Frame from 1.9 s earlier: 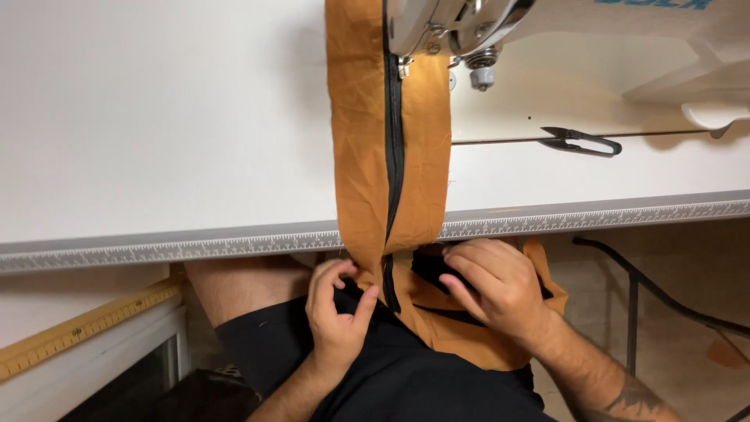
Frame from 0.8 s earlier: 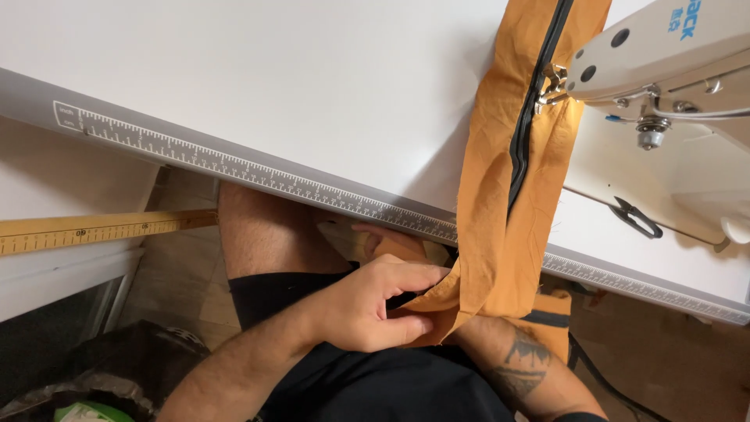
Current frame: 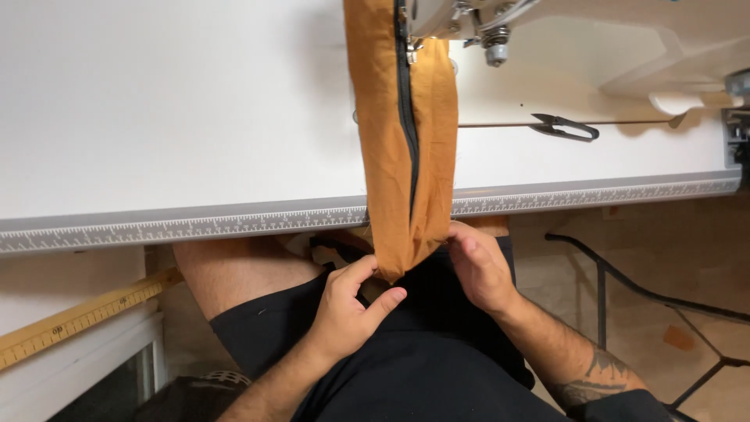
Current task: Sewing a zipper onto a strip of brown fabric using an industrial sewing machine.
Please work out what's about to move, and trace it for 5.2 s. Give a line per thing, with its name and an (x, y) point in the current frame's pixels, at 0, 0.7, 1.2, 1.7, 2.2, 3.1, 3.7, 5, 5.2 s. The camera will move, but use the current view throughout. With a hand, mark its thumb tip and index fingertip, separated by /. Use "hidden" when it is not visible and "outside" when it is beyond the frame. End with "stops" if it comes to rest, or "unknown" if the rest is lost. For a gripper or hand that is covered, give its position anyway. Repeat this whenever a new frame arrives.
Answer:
brown fabric strip with black zipper: (410, 158) (413, 149) (412, 151) (408, 157) (417, 117) (413, 105) (414, 107) (415, 95) (417, 96)
left hand: (401, 288)/(389, 273) (394, 260)/(387, 257) (378, 251)/(378, 260) (368, 252)/(354, 240) (425, 161)/(416, 140) (418, 172)/(405, 109) (416, 172)/(406, 111) (417, 145)/(403, 80) (420, 164)/(405, 98)
right hand: (459, 244)/(426, 236) (430, 272)/(423, 268) (433, 273)/(431, 277) (437, 268)/(446, 284) (468, 207)/(475, 188) (431, 157)/(430, 122) (429, 161)/(429, 121) (436, 142)/(436, 99) (434, 149)/(431, 114)

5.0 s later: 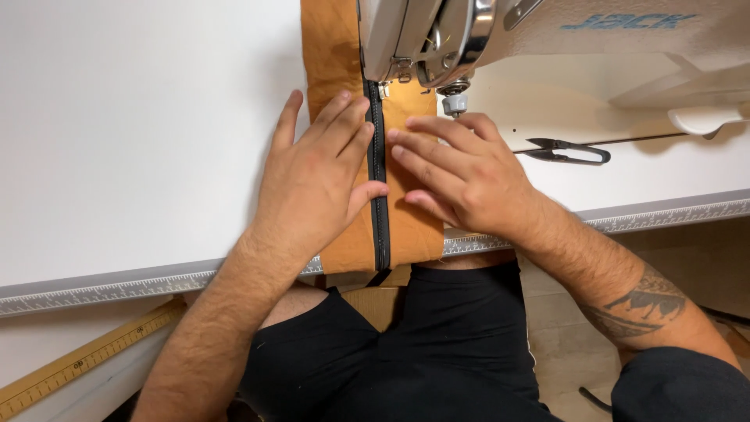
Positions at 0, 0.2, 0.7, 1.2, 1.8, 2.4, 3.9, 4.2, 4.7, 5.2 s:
left hand: (388, 188)/(366, 122) (391, 210)/(369, 141) (390, 196)/(369, 127) (386, 178)/(367, 103) (394, 211)/(372, 140) (393, 178)/(369, 106) (391, 176)/(365, 107) (393, 182)/(365, 122) (398, 213)/(372, 146) (398, 183)/(368, 111)
right hand: (397, 195)/(396, 147) (398, 201)/(392, 163) (401, 191)/(394, 149) (400, 189)/(395, 133) (401, 210)/(395, 162) (400, 190)/(398, 132) (395, 204)/(394, 130) (399, 209)/(401, 147) (398, 212)/(396, 156) (400, 187)/(395, 127)

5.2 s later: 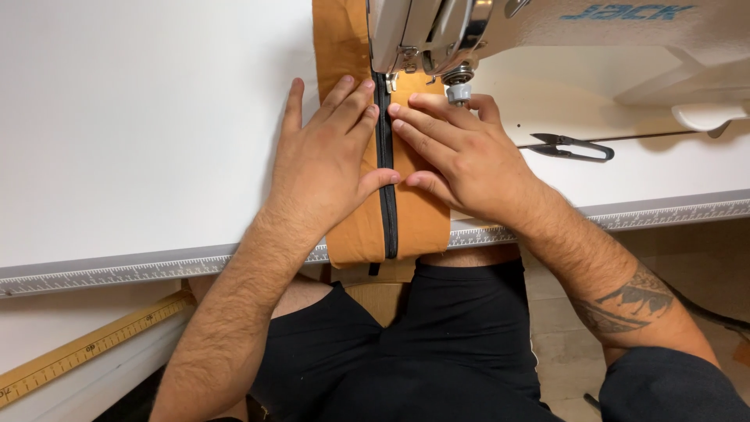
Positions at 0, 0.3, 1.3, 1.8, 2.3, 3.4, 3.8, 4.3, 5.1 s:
left hand: (401, 176)/(372, 106) (401, 182)/(372, 118) (398, 171)/(373, 107) (395, 204)/(376, 152) (391, 173)/(371, 116) (399, 210)/(378, 151) (399, 194)/(373, 130) (398, 197)/(371, 132) (399, 215)/(374, 149)
right hand: (402, 178)/(398, 120) (409, 187)/(402, 140) (400, 184)/(398, 121) (405, 203)/(398, 162) (400, 187)/(395, 129) (402, 196)/(401, 158) (403, 187)/(398, 140) (403, 187)/(401, 142) (401, 201)/(399, 159)

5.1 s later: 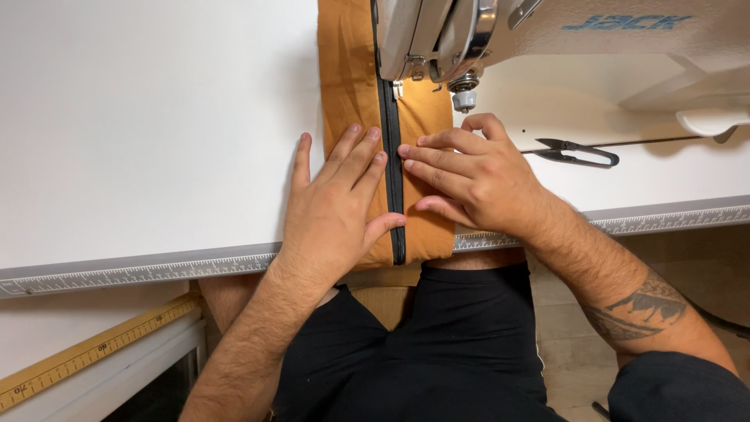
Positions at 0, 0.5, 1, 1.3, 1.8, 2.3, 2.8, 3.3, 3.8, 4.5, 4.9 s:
left hand: (405, 218)/(381, 154) (403, 185)/(378, 120) (403, 213)/(381, 143) (404, 214)/(381, 141) (405, 178)/(379, 106) (406, 223)/(384, 153) (404, 203)/(382, 128) (407, 218)/(385, 148) (399, 216)/(380, 144) (407, 215)/(381, 139) (407, 220)/(382, 144)
right hand: (408, 204)/(406, 163) (405, 192)/(405, 131) (409, 212)/(402, 166) (407, 207)/(402, 161) (405, 190)/(404, 129) (408, 210)/(403, 169) (405, 198)/(403, 146) (412, 208)/(405, 166) (408, 206)/(404, 162) stops

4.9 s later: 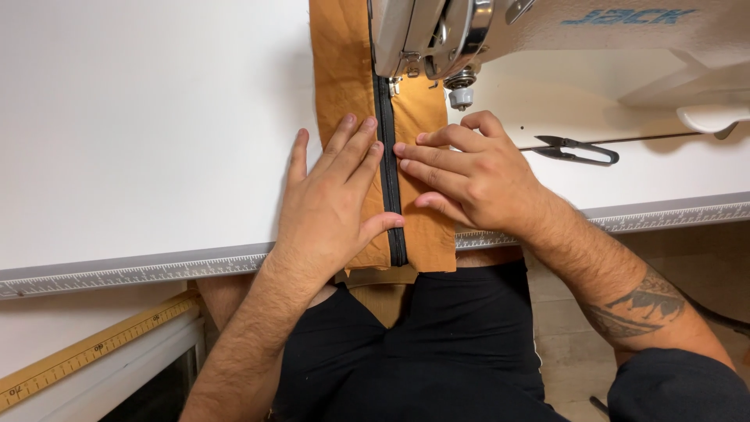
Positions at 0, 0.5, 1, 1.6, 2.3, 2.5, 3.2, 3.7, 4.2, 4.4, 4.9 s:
brown fabric strip with black zipper: (386, 138) (385, 135) (385, 129) (387, 115) (375, 88) (375, 82) (364, 29) (364, 23) (364, 6) stops
left hand: (404, 220)/(378, 143) (401, 198)/(375, 119) (404, 221)/(378, 140) (401, 190)/(376, 106) (385, 189)/(375, 130) (383, 190)/(373, 129) (399, 174)/(370, 133) (389, 152)/(366, 107) (378, 121)/(366, 75) (380, 119)/(364, 71) (385, 122)/(363, 69)
right hand: (410, 201)/(401, 160) (410, 188)/(402, 137) (414, 210)/(404, 171) (412, 192)/(405, 138) (410, 201)/(412, 180) (419, 182)/(423, 176) (416, 187)/(411, 179) (412, 187)/(401, 154) (409, 178)/(394, 129) (411, 175)/(403, 126) (416, 163)/(414, 115)

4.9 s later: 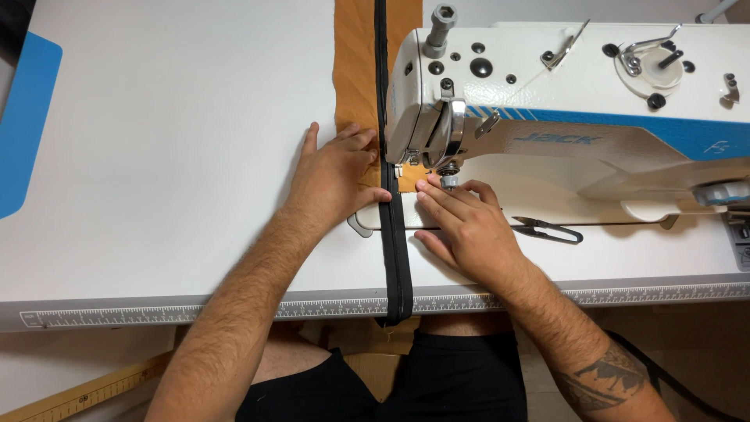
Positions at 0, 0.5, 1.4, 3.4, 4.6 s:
brown fabric strip with black zipper: (380, 115) (380, 104) (382, 102) (197, 180) (333, 262)
black thread snips: (548, 230) (548, 230) (548, 230) (548, 230) (422, 364)
left hand: (390, 198)/(376, 158) (391, 187)/(374, 146) (393, 188)/(372, 150) (267, 304)/(232, 229) (395, 338)/(394, 348)
right hand: (414, 231)/(414, 194) (497, 230)/(511, 199) (630, 253)/(652, 228) (673, 181)/(662, 172) (416, 378)/(414, 348)

